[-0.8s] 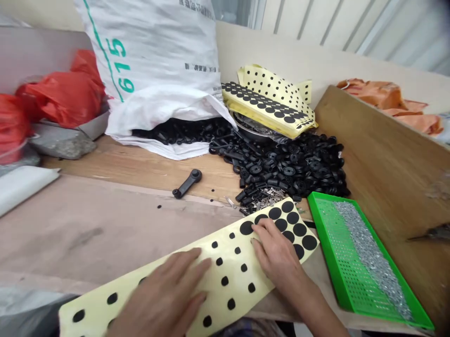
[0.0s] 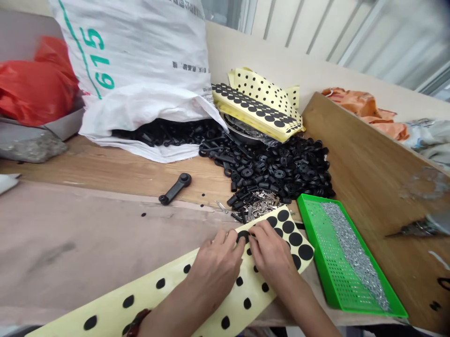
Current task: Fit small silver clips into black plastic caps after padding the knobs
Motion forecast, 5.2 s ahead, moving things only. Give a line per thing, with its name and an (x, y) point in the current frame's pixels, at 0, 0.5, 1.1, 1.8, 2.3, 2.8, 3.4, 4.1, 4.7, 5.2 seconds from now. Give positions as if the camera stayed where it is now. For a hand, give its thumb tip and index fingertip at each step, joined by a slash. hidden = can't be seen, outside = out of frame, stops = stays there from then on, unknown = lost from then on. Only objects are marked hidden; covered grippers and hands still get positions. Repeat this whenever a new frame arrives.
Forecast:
yellow sheet of black adhesive pads: (193, 281) (190, 282) (188, 281) (221, 293) stops
black plastic crank handle: (175, 189) (175, 189) (175, 189) (175, 189) (180, 179) (196, 182) (238, 250) (239, 256) stops
black ring-shaped adhesive pad: (243, 236) (243, 237) (241, 238) (242, 242) (254, 244) (257, 247) (255, 249) (250, 254) stops
left hand: (235, 253)/(240, 243) (236, 252)/(240, 246) (233, 257)/(239, 249) (209, 228)/(221, 218) (184, 184)/(180, 180) (199, 184)/(201, 171) (242, 257)/(250, 240) (241, 265)/(256, 246) (246, 258)/(257, 246) (247, 257)/(253, 247)
right hand: (254, 236)/(247, 237) (252, 237)/(248, 241) (252, 244)/(249, 249) (255, 249)/(251, 253) (266, 243)/(270, 248) (268, 246)/(270, 248) (267, 248)/(270, 252) (261, 255)/(266, 259) (258, 252)/(263, 258) (258, 253)/(262, 257)

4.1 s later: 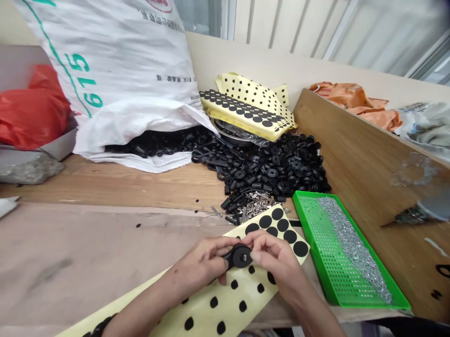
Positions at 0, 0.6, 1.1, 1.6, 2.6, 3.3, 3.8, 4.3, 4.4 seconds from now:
black plastic crank handle: (231, 259) (230, 260) (231, 260) (233, 265) (229, 285) (224, 299) (229, 308) (214, 311) (216, 310)
black ring-shaped adhesive pad: (242, 256) (240, 257) (240, 256) (240, 260) (241, 263) (233, 267) (237, 274) (226, 277) (228, 280)
left hand: (231, 269)/(249, 248) (237, 261)/(250, 248) (238, 260)/(246, 249) (244, 259)/(247, 248) (245, 265)/(244, 248) (236, 272)/(237, 251) (244, 300)/(238, 252) (228, 283)/(231, 256) (230, 286)/(231, 256)
right hand: (251, 256)/(256, 260) (249, 254)/(254, 259) (250, 254)/(253, 258) (250, 260)/(253, 264) (256, 257)/(251, 255) (252, 268)/(248, 262) (251, 279)/(246, 266) (240, 290)/(237, 273) (241, 289)/(237, 273)

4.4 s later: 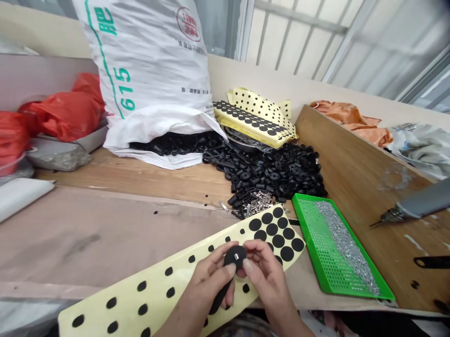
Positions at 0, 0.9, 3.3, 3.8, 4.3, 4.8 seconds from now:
yellow sheet of black adhesive pads: (187, 277) (187, 277) hidden (212, 156) (267, 107) (255, 113)
black plastic crank handle: (226, 278) (226, 267) hidden hidden hidden hidden
left hand: (238, 259)/(237, 242) (229, 272)/(234, 246) unknown
right hand: (247, 261)/(244, 251) (236, 261)/(234, 248) unknown

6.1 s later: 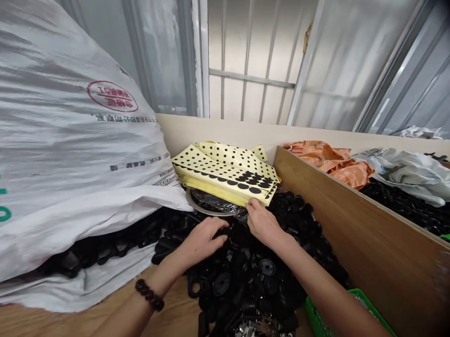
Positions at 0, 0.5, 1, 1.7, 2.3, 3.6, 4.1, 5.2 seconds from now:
heap of black plastic handles: (165, 234) (160, 240) (149, 243) (130, 242) (115, 254) (138, 249) (132, 252) (121, 251)
left hand: (223, 236)/(230, 228) (206, 243)/(211, 239) (185, 274)/(204, 259) (165, 251)/(178, 237) (165, 260)/(176, 238) (175, 255)/(189, 241) (181, 243)/(191, 239) (156, 244)/(167, 239)
right hand: (250, 215)/(243, 210) (237, 240)/(226, 232) (225, 243)/(210, 233) (210, 235)/(208, 229) (203, 248)/(190, 236) (246, 296)/(236, 290) (255, 308)/(248, 304) (197, 300)/(200, 288)

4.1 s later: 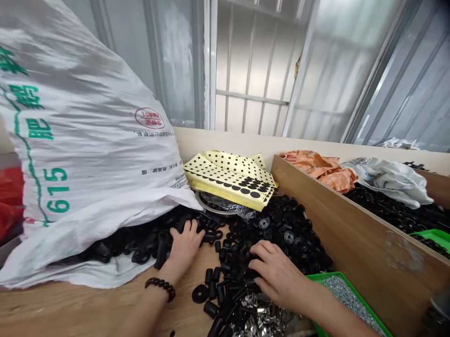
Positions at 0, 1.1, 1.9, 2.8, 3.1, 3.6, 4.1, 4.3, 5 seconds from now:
heap of black plastic handles: (165, 234) (158, 234) (164, 238) (165, 234) (157, 235) (149, 247) (145, 244) (146, 249) (140, 257)
left hand: (194, 234)/(202, 233) (175, 235)/(182, 232) (179, 278)/(189, 254) (174, 253)/(175, 227) (175, 244)/(162, 221) (124, 221)/(120, 213) (114, 216)/(123, 202) (130, 217)/(136, 207) (133, 238)/(132, 229)
right hand: (257, 277)/(252, 275) (210, 279)/(211, 271) (214, 226)/(217, 220) (193, 222)/(188, 218) (171, 216)/(171, 204) (176, 207)/(181, 204) unknown

